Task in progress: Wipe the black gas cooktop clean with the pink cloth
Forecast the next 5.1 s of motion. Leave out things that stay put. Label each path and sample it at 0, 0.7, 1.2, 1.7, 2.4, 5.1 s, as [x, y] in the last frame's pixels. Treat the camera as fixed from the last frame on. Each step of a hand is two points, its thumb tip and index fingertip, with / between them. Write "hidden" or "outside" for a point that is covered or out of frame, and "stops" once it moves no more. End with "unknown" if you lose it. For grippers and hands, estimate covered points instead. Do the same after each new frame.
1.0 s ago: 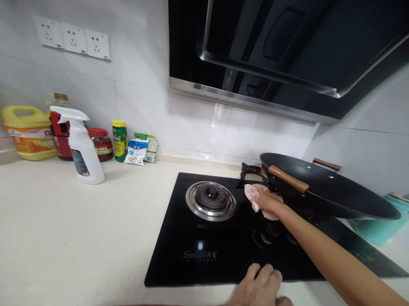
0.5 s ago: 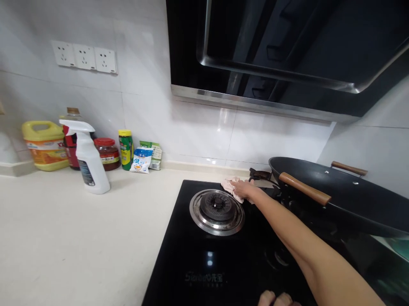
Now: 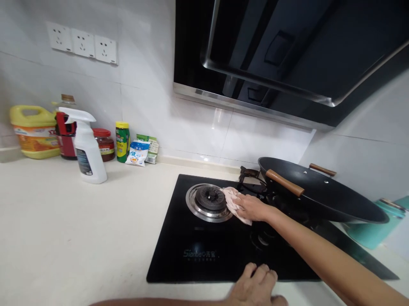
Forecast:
pink cloth: hidden [229, 222] hidden hidden [244, 216] [194, 272]
left hand: outside/[280, 290] [282, 302]/[276, 274] unknown

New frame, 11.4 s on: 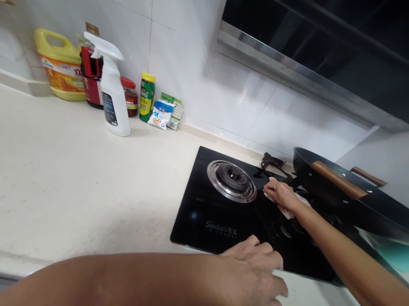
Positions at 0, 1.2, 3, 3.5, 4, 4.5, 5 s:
pink cloth: [286, 202] [289, 204] [295, 202] stops
left hand: outside/[287, 298] outside/[282, 299] [281, 298]/[287, 292] [282, 299]/[286, 293] [283, 299]/[288, 295] [283, 301]/[287, 296] [286, 301]/[286, 296]
right hand: [266, 190]/[268, 195] [277, 193]/[274, 196] [262, 181]/[264, 181] [266, 184]/[264, 185] [263, 185]/[263, 188] [267, 189]/[265, 190] [266, 189]/[264, 190]

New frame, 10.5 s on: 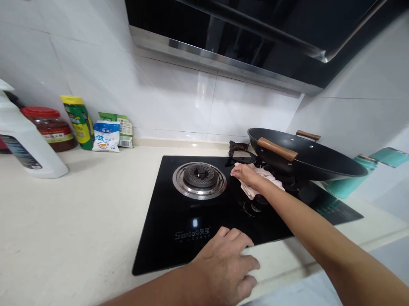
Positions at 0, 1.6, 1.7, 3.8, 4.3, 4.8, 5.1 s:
pink cloth: [259, 181] hidden [247, 180] [225, 203] [249, 217] [238, 196] [241, 180]

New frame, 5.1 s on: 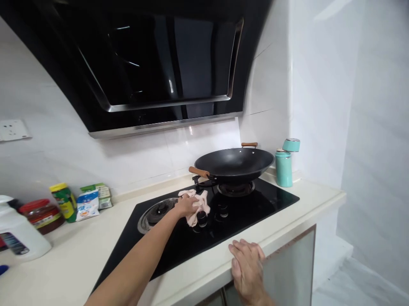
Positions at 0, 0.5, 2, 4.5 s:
pink cloth: [197, 206] [212, 202] [188, 244] outside
left hand: [197, 209]/[198, 202] [211, 218]/[212, 210] [195, 257]/[193, 239] outside
right hand: [236, 259]/[229, 248] [237, 260]/[229, 248] [237, 261]/[230, 251] [271, 244]/[269, 234]

